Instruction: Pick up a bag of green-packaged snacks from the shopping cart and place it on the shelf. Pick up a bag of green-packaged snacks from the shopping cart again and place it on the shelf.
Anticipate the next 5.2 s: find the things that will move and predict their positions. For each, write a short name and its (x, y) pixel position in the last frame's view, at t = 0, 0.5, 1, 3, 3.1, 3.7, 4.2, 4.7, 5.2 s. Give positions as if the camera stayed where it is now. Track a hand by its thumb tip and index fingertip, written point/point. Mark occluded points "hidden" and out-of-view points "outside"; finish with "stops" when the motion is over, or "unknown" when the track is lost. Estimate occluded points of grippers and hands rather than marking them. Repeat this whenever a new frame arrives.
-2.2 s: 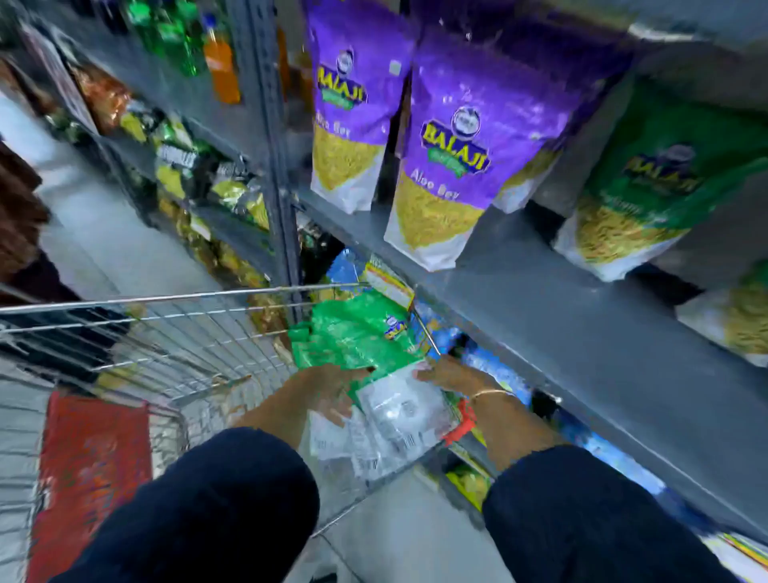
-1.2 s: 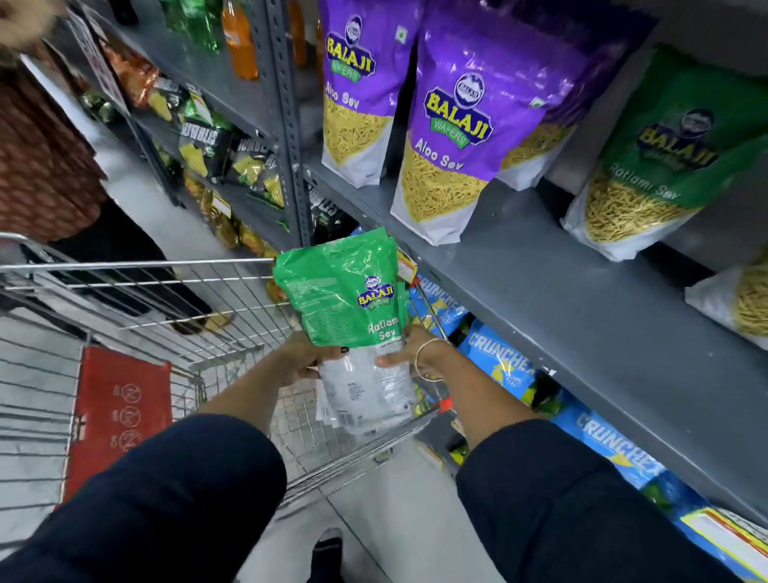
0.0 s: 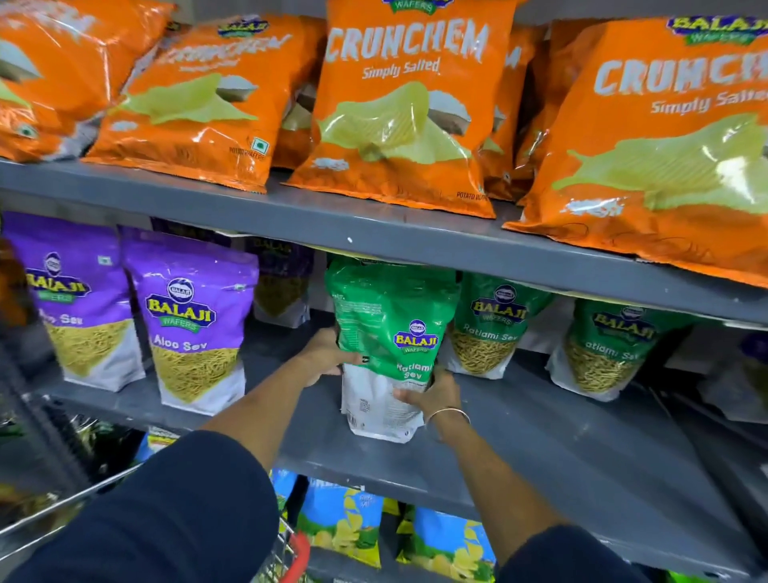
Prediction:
green Balaji Ratlami Sev bag: hidden hidden hidden (124, 580) (123, 577) (160, 564) (533, 425) (545, 382) (533, 387)
left hand: (360, 365)/(358, 345) (345, 388)/(351, 367) (370, 393)/(361, 351) outside outside outside (457, 458)/(447, 425) (487, 414)/(470, 392) (475, 412)/(466, 391)
right hand: (382, 397)/(410, 377) (398, 412)/(410, 387) (385, 420)/(421, 379) outside outside/(208, 557) (223, 578)/(243, 494) (488, 471)/(501, 405) (515, 432)/(539, 394) (530, 432)/(548, 422)

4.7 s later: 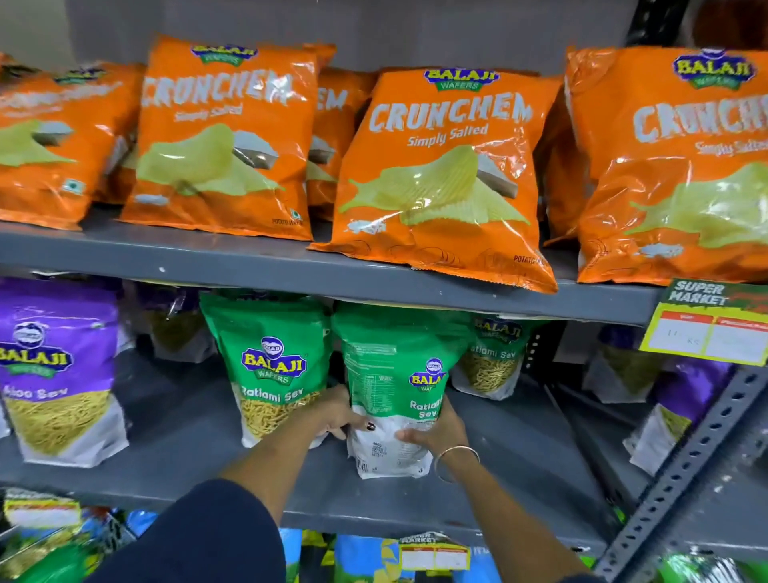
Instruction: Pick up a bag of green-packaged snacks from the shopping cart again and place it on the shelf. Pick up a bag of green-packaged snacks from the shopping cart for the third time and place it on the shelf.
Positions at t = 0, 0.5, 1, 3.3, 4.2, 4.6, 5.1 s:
green Balaji Ratlami Sev bag: (396, 387) (390, 393) (396, 406) hidden (422, 379) stops
green Balaji Ratlami Sev bag: (50, 567) (50, 567) (50, 567) outside (39, 549) (366, 436) (549, 423)
left hand: (369, 426)/(359, 407) (359, 426)/(358, 406) (389, 434)/(378, 387) outside outside (368, 501)/(351, 450) (531, 465)/(499, 425)
right hand: (392, 440)/(421, 401) (410, 438)/(428, 427) (392, 461)/(423, 420) outside outside/(144, 552) (401, 512)/(408, 443) (546, 495)/(554, 453)

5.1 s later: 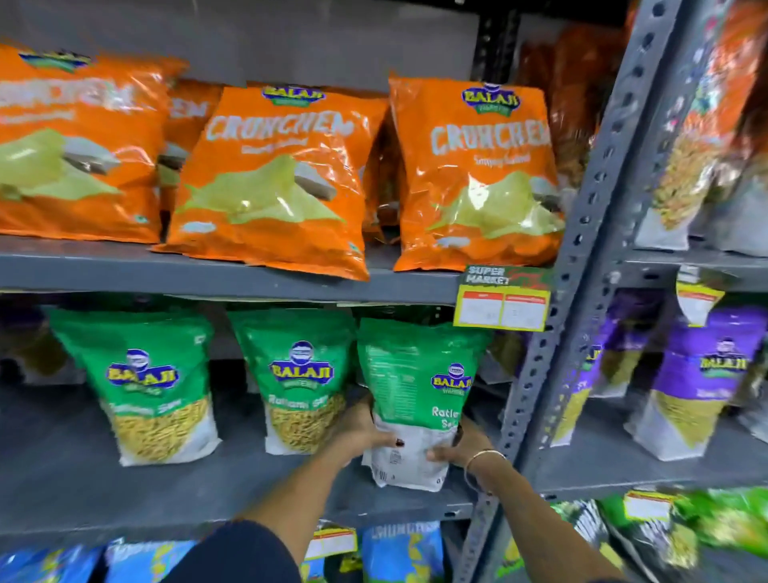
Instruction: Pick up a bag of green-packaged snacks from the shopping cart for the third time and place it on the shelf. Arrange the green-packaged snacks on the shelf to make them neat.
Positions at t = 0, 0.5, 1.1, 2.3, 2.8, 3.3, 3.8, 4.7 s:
green Balaji Ratlami Sev bag: (144, 385) (144, 385) (144, 385) (144, 385) (144, 385) (138, 388) (61, 398) (90, 405)
green Balaji Ratlami Sev bag: (418, 400) (415, 381) (423, 389) (429, 376) (436, 372) stops
left hand: (404, 440)/(383, 409) (406, 414)/(390, 381) (411, 411)/(397, 382) (416, 408)/(398, 388) unknown
right hand: (417, 465)/(431, 429) (431, 410)/(450, 406) (409, 441)/(451, 404) (421, 432)/(444, 425) (233, 483)/(242, 468) (125, 458)/(174, 415) (32, 321)/(70, 315) (70, 488)/(141, 439)

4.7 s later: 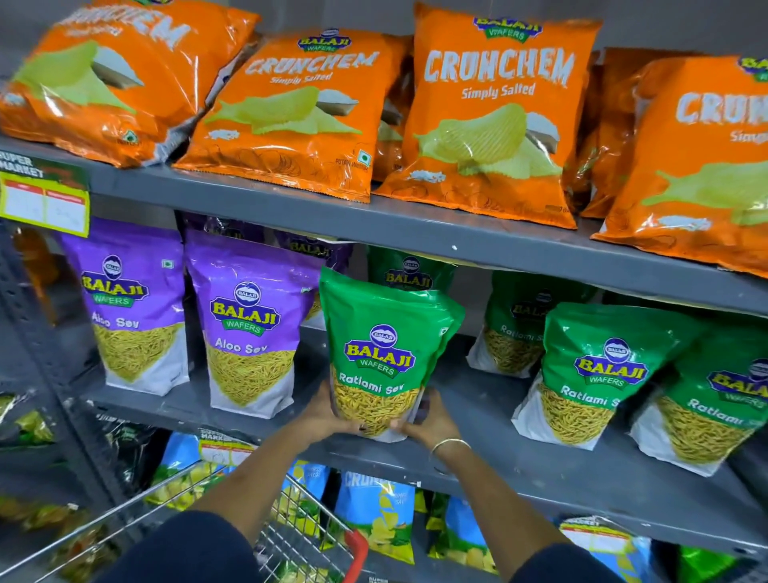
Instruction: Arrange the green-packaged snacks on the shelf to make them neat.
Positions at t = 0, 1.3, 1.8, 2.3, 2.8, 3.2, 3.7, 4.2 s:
green Balaji Ratlami Sev bag: (380, 357) (353, 362) stops
green Balaji Ratlami Sev bag: (596, 375) (546, 388) stops
green Balaji Ratlami Sev bag: (720, 397) (720, 397) (720, 397) (720, 397) (720, 397) (710, 391) (732, 421) (744, 430)
left hand: (362, 428)/(332, 384) (534, 443)/(498, 391) (519, 439)/(488, 391) (528, 444)/(500, 396) (648, 491)/(617, 442) (697, 441)/(665, 401) (730, 472)/(639, 428) (713, 482)/(660, 427)
right hand: (391, 430)/(420, 397) (595, 329)/(615, 314) (648, 323)/(638, 337) (552, 456)/(558, 424) (700, 471)/(752, 460) (716, 458)/(726, 432) outside outside

